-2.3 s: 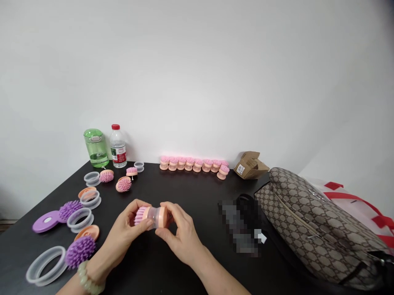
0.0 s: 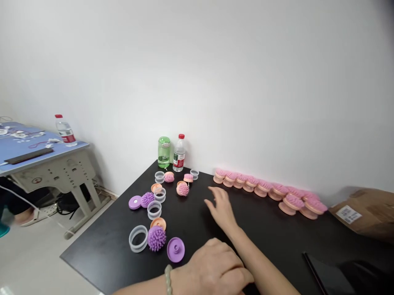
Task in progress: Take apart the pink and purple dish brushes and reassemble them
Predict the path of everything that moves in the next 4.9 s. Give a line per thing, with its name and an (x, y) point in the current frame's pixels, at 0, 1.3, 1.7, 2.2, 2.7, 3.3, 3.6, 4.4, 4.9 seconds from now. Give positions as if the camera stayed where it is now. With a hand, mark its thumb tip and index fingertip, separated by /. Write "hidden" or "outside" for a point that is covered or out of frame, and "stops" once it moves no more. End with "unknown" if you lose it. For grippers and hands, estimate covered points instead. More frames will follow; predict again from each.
pink brush head: (183, 188) (225, 235) (237, 226) (239, 236) (251, 240) (238, 245) (240, 259) (233, 240) (233, 241)
clear plastic brush body: (155, 210) (163, 194) (218, 222) (223, 229) (222, 233) (221, 241) (221, 248) (219, 238) (218, 239)
left hand: outside/(251, 279) (165, 211)/(169, 206) (223, 227)/(224, 218) (226, 232)/(226, 224) (226, 248)/(222, 223) (228, 255)/(229, 235) (237, 273)/(231, 246) (219, 249)/(223, 231) (217, 247)/(224, 231)
right hand: (209, 198)/(208, 188) (221, 240)/(223, 223) (228, 231)/(238, 213) (227, 240)/(237, 220) (243, 242)/(247, 222) (230, 254)/(232, 227) (239, 259)/(231, 251) (232, 248)/(232, 221) (231, 248)/(228, 229)

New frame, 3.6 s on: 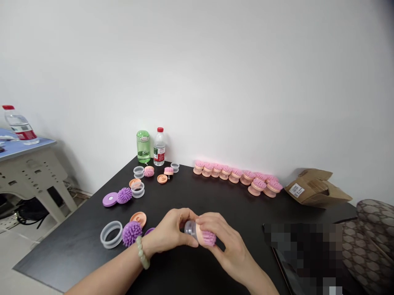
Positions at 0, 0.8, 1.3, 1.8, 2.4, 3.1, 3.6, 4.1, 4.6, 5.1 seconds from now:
pink brush head: (206, 236) (204, 222) (204, 223) (195, 214) (196, 217) (196, 215) (186, 206) (188, 211) (168, 189) (160, 188)
clear plastic brush body: (191, 229) (191, 221) (190, 222) (184, 214) (184, 218) (183, 217) (192, 217) (196, 222) (179, 195) (174, 190)
left hand: (204, 249)/(201, 227) (192, 232)/(195, 215) (191, 230)/(196, 215) (189, 218)/(194, 207) (190, 219)/(196, 209) (191, 218)/(194, 206) (199, 218)/(187, 198) (202, 225)/(192, 205) (181, 199)/(170, 180) (174, 192)/(165, 181)
right hand: (207, 237)/(199, 231) (204, 229)/(205, 206) (203, 229)/(201, 213) (212, 229)/(214, 203) (310, 251)/(294, 236) (332, 252)/(322, 240) (192, 241)/(200, 208) (186, 234)/(191, 215) (194, 229)/(194, 218) (148, 254)/(148, 231)

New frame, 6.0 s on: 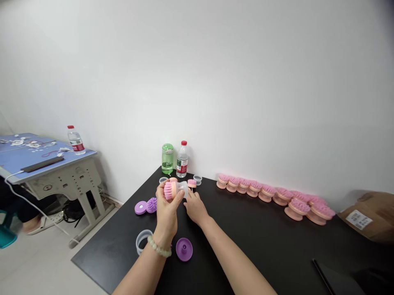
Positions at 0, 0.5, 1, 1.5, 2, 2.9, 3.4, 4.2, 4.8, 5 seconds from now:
pink brush head: (170, 191) (188, 199) (213, 227) (216, 228) (216, 229) (217, 231) (221, 238) (228, 240) (222, 234) (225, 243)
clear plastic brush body: (182, 189) (199, 203) (226, 235) (229, 235) (230, 236) (230, 240) (234, 245) (240, 241) (233, 236) (245, 225)
peach brush cap: hidden (211, 229) (239, 247) (244, 240) (241, 241) (240, 244) (245, 248) (251, 242) (241, 238) (236, 249)
left hand: (182, 188)/(170, 181) (201, 202)/(191, 191) (229, 247)/(219, 222) (236, 246)/(221, 224) (237, 247)/(223, 224) (240, 248)/(221, 235) (246, 267)/(225, 237) (238, 257)/(237, 230) (230, 246)/(225, 228) (224, 249)/(226, 234)
right hand: (186, 203)/(181, 191) (212, 233)/(211, 240) (234, 253)/(231, 236) (236, 247)/(237, 221) (233, 247)/(234, 226) (234, 252)/(238, 225) (239, 257)/(237, 240) (246, 243)/(239, 239) (238, 247)/(235, 225) (233, 253)/(223, 235)

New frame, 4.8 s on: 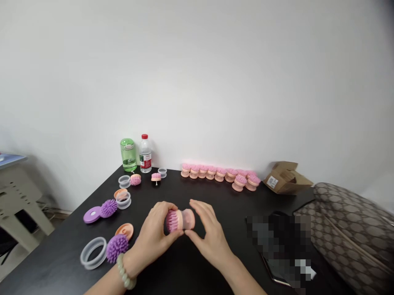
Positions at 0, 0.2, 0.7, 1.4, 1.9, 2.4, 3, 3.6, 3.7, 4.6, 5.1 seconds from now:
pink brush head: (175, 220) (179, 227) (217, 184) (232, 180) stops
clear plastic brush body: (186, 220) (198, 207) (215, 189) hidden hidden hidden hidden hidden hidden hidden hidden
peach brush cap: (191, 219) (189, 229) (214, 192) (230, 187) stops
pink brush head: (156, 177) (156, 177) (156, 177) (156, 177) (154, 178) (167, 192) (199, 227) (196, 235) (198, 237) (201, 237) (207, 234)
clear plastic brush body: (163, 173) (163, 173) (163, 173) (163, 173) (166, 184) (170, 199) (180, 229) (182, 237) (183, 238) (188, 234) (191, 231)
left hand: (183, 229)/(179, 214) (181, 233)/(181, 219) (177, 230)/(186, 213) (182, 241)/(190, 228) (196, 240)/(192, 218) (170, 225)/(178, 211) (183, 241)/(185, 215) (198, 256)/(190, 231) (198, 255)/(191, 232) (195, 241)/(194, 230) (191, 244)/(188, 210)
right hand: (190, 228)/(188, 209) (188, 234)/(179, 221) (214, 188)/(218, 187) (224, 183)/(234, 181) (154, 185)/(156, 173) (173, 222)/(164, 214) (198, 238)/(201, 221) (196, 244)/(200, 230) (196, 246)/(200, 225) (186, 251)/(195, 236) (196, 245)/(197, 226)

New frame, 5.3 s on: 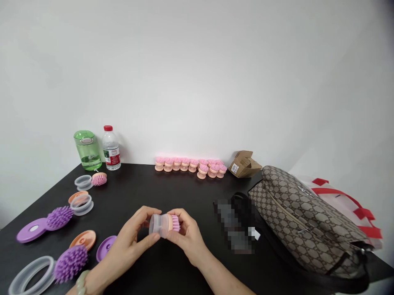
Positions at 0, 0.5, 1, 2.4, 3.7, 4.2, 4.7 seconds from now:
pink brush head: (174, 224) (175, 222) (174, 223) (165, 234) (88, 210) (85, 220) (81, 234)
clear plastic brush body: (159, 225) (161, 225) (160, 224) (153, 238) (124, 207) (128, 215) (132, 226)
peach brush cap: (83, 241) (83, 241) (83, 241) (83, 241) (83, 241) (83, 241) (112, 233)
purple brush cap: (106, 248) (106, 248) (106, 248) (106, 248) (111, 252) (124, 238) (135, 225)
left hand: (160, 230)/(163, 220) (160, 235)/(163, 214) (157, 227)/(159, 205) (152, 244)/(164, 222) (133, 206)/(122, 195) unknown
right hand: (163, 235)/(167, 218) (166, 230)/(168, 218) (164, 232)/(168, 218) (156, 250)/(161, 221) (119, 255)/(104, 251) unknown

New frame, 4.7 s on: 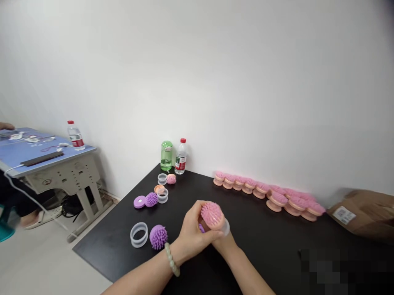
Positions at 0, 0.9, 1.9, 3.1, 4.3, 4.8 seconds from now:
pink brush head: (212, 216) (214, 223) (212, 224) (213, 227) hidden hidden
peach brush cap: (183, 225) (230, 234) (230, 237) (224, 232) hidden hidden
left hand: (226, 233)/(215, 207) (236, 242)/(221, 226) (233, 238)/(220, 227) (224, 233)/(221, 223) (216, 256)/(230, 231) unknown
right hand: (207, 217)/(205, 207) (231, 242)/(236, 224) (229, 244)/(233, 227) (228, 231)/(225, 215) unknown

